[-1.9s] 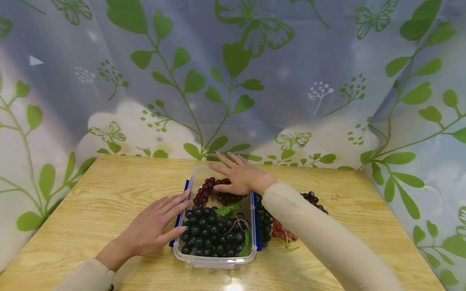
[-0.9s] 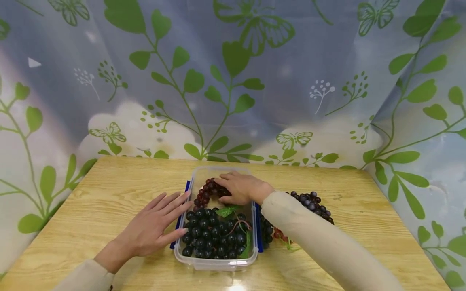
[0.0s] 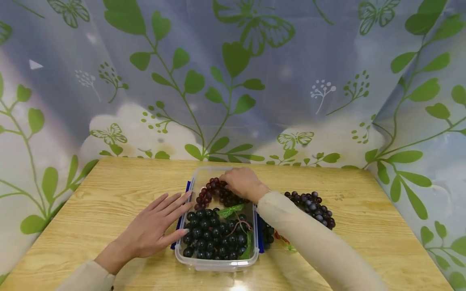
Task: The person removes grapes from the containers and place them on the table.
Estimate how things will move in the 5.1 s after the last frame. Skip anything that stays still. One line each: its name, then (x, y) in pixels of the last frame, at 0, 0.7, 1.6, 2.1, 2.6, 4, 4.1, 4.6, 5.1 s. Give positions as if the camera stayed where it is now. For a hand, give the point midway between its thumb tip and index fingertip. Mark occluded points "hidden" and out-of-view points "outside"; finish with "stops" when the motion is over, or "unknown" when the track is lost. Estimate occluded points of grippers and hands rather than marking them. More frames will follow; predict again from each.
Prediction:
dark red grape bunch: (220, 193) (225, 186) (264, 171) (306, 172) (334, 189) (339, 208) stops
right hand: (225, 184) (224, 175) (262, 156) (302, 157) (334, 174) (338, 197) (339, 197) (339, 193) (323, 190)

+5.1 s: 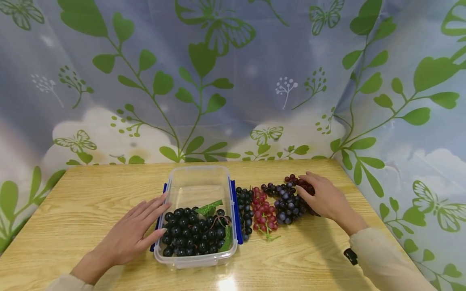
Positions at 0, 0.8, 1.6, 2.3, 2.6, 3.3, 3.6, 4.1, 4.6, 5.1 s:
right hand: (294, 180) (254, 195) (205, 213) (192, 221) stops

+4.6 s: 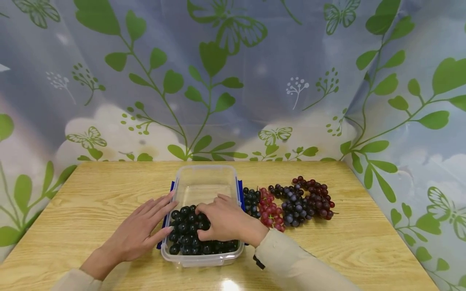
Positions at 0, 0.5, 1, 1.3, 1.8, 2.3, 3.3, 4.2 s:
large black grape bunch with green leaves: (201, 232) (201, 232) (201, 228) (202, 223) (206, 208) (219, 194) (279, 166) (368, 190)
right hand: (199, 219) (199, 220) (198, 211) (198, 205) (203, 188) (213, 173) (283, 139) (374, 165)

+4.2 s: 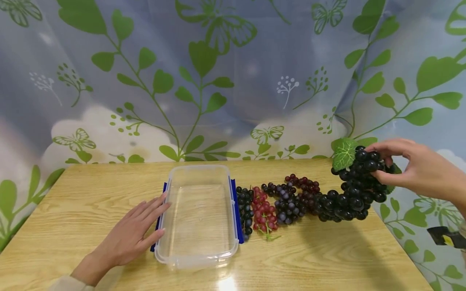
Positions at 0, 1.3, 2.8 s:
large black grape bunch with green leaves: (357, 186) (340, 190) (333, 191)
right hand: (362, 162) (336, 168) (323, 169)

